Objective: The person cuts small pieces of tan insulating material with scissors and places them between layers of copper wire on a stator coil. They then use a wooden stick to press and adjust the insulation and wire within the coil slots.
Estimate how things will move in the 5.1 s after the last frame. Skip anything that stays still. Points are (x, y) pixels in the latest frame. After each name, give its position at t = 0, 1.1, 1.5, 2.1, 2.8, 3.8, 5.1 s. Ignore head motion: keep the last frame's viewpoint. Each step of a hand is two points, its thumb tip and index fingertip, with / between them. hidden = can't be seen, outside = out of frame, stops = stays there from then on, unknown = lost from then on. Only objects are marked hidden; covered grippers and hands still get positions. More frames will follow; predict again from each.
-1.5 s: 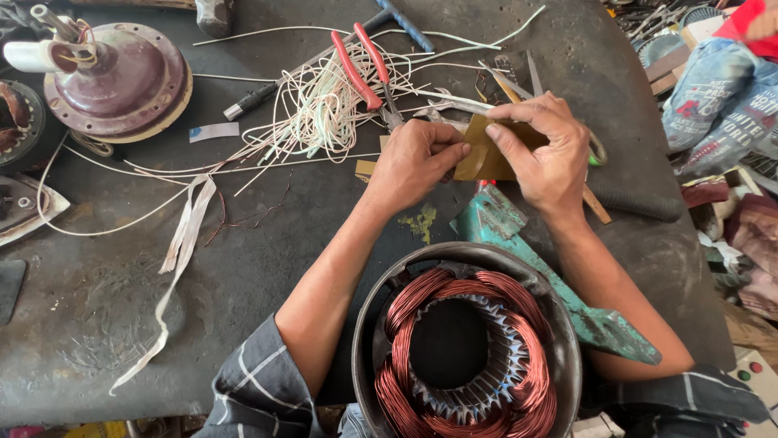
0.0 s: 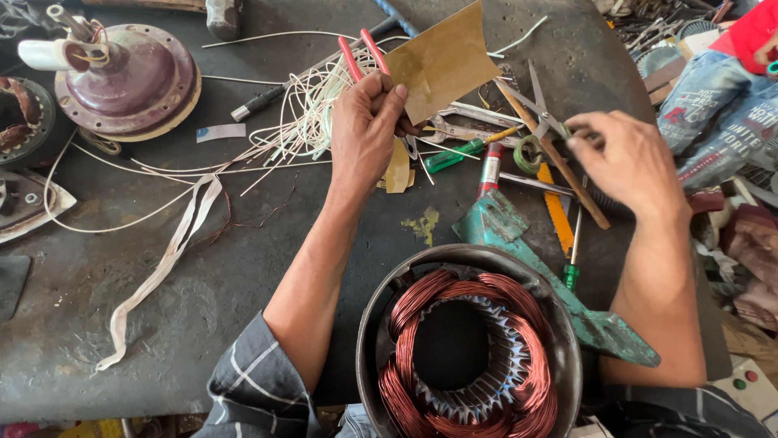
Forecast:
green-handled scissors: (545, 119) (558, 114) (523, 164) (488, 155) (482, 147) (502, 141) (518, 146)
tan insulating sheet: (440, 63) (434, 53) (419, 33) (453, 58) (442, 48) (454, 58) (430, 104)
left hand: (403, 85)/(406, 103) (396, 79)/(396, 100) (378, 68)/(391, 71) (413, 87)/(414, 109) (404, 84)/(413, 98) (416, 93)/(421, 107) (422, 105)/(422, 124)
right hand: (567, 139)/(569, 121) (542, 142)/(564, 112) (526, 212)/(509, 163) (488, 191)/(474, 158) (482, 181)/(469, 147) (503, 174)/(487, 142) (508, 184)/(495, 153)

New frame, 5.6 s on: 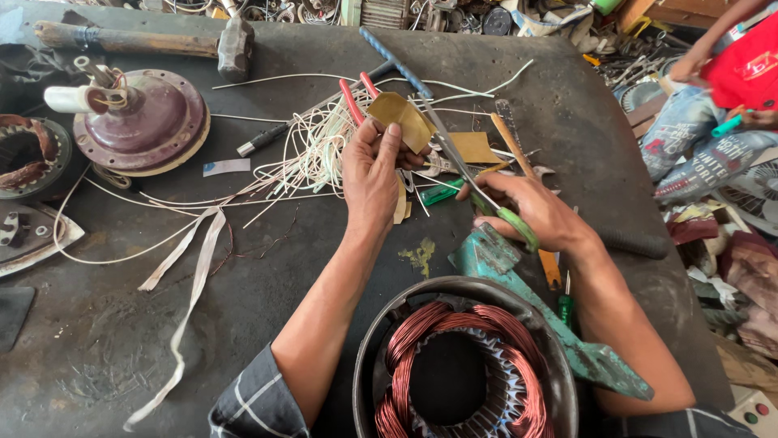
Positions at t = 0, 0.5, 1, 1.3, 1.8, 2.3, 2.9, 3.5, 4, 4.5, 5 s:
green-handled scissors: (472, 185) (464, 183) (466, 181) (466, 180) (467, 179) (480, 171) (475, 174) (482, 174) (481, 179) (493, 175) (498, 155)
tan insulating sheet: (404, 119) (403, 123) (399, 121) (396, 121) (394, 123) (392, 124) (397, 127) (406, 128) (423, 138) (432, 148) (428, 142)
left hand: (395, 123)/(409, 130) (397, 126)/(407, 141) (389, 125)/(403, 136) (387, 125)/(401, 136) (385, 129)/(397, 143) (385, 129)/(395, 143) (391, 130)/(400, 140) (400, 133)/(410, 146) (412, 140)/(422, 153) (422, 151)/(427, 163) (421, 145)/(426, 164)
right hand: (473, 227)/(465, 195) (462, 219)/(456, 191) (466, 215)/(457, 186) (469, 213)/(459, 186) (474, 214)/(461, 182) (484, 204)/(471, 187) (485, 215)/(474, 186) (489, 208)/(476, 183) (483, 218)/(471, 187) (491, 211)/(483, 184) (504, 190)/(496, 180)

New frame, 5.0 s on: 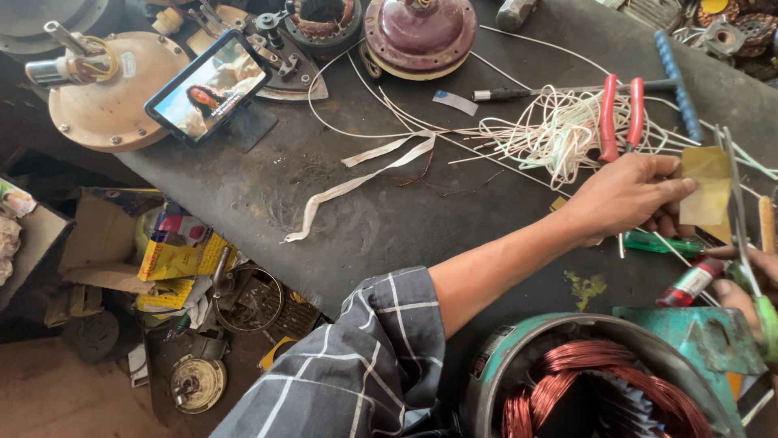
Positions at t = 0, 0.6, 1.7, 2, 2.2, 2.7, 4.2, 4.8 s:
green-handled scissors: (742, 243) (745, 241) (737, 245) (737, 242) (743, 243) (748, 251) (766, 281) (723, 253)
tan insulating sheet: (705, 186) (706, 189) (711, 178) (712, 177) (714, 177) (710, 177) (693, 163) (698, 167)
left hand: (694, 185)/(679, 207) (695, 187)/(675, 209) (698, 175)/(705, 192) (700, 172)/(708, 190) (703, 172)/(709, 191) (701, 174)/(708, 191) (682, 160)/(675, 177) (684, 165)/(678, 180)
right hand: (718, 282)/(714, 267) (724, 285)/(718, 265) (718, 278)/(711, 254) (714, 275)/(710, 251) (723, 275)/(715, 252) (732, 281)/(730, 254) (743, 325)/(737, 287) (692, 287)/(700, 255)

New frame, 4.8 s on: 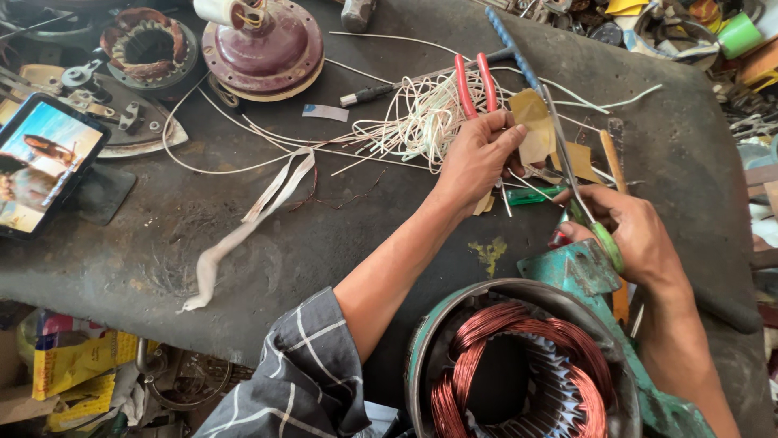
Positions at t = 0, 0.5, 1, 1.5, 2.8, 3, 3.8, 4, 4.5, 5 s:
green-handled scissors: (575, 192) (572, 185) (578, 179) (615, 192) (594, 175) (597, 178) (597, 183) (596, 178) (602, 180) (603, 179)
tan insulating sheet: (534, 125) (531, 125) (528, 120) (552, 136) (524, 116) (528, 120) (532, 122) (525, 117) (518, 114) (518, 118)
left hand: (523, 127)/(523, 141) (520, 129)/(521, 143) (517, 126)/(518, 138) (537, 139)/(537, 148) (514, 118)/(514, 117) (518, 120)/(522, 125) (525, 123)/(526, 127) (517, 119)/(520, 122) (508, 115)/(510, 122) (511, 116)/(505, 109)
right hand: (562, 229)/(561, 199) (562, 226)/(557, 200) (567, 215)/(561, 200) (594, 224)/(598, 211) (572, 215)/(585, 199) (574, 218)/(586, 200) (576, 224)/(587, 205) (576, 221)/(586, 202) stops

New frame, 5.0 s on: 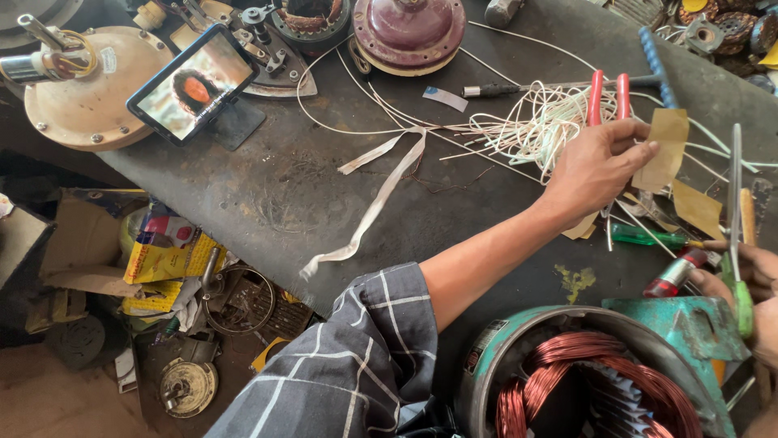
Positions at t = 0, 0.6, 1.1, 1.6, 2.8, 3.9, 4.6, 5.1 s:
green-handled scissors: (734, 241) (732, 244) (729, 250) (707, 269) (701, 285) (737, 276) (728, 268) (724, 264)
tan insulating sheet: (664, 148) (654, 140) (647, 137) (647, 132) (661, 138) (676, 161) stops
left hand: (658, 144)/(649, 136) (645, 134)/(640, 138) (635, 136)/(631, 111) (636, 124)/(645, 101) (654, 123)/(656, 113) (674, 148)/(688, 127) (668, 156)/(677, 124) (664, 153)/(674, 125)
right hand: (690, 276)/(708, 258) (691, 279)/(709, 260) (691, 287)/(704, 266) (718, 325)/(697, 278) (702, 332)/(687, 280) (714, 316)/(714, 270) (709, 318)/(705, 281) (701, 318)/(693, 276)

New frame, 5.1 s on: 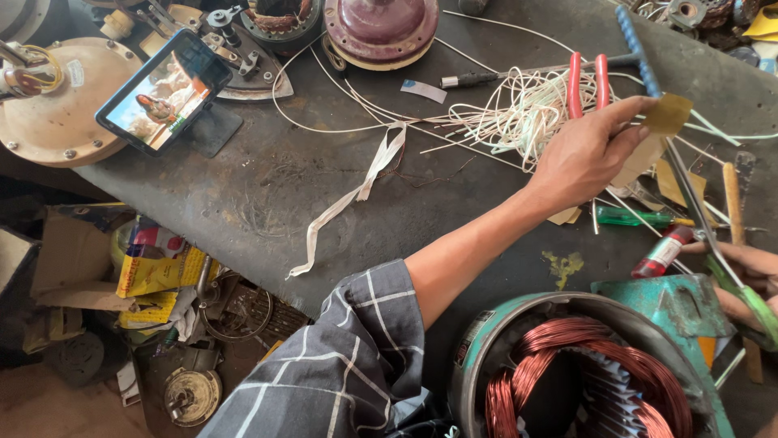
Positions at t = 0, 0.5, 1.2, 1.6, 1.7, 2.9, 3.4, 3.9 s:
tan insulating sheet: (654, 134) (655, 135) (657, 136) (652, 133) (654, 131) (656, 118) stops
right hand: (690, 295)/(681, 254) (682, 283)/(671, 249) (683, 288)/(672, 252) (687, 292)/(673, 259) (691, 291)/(675, 258) (701, 291)/(691, 249) stops

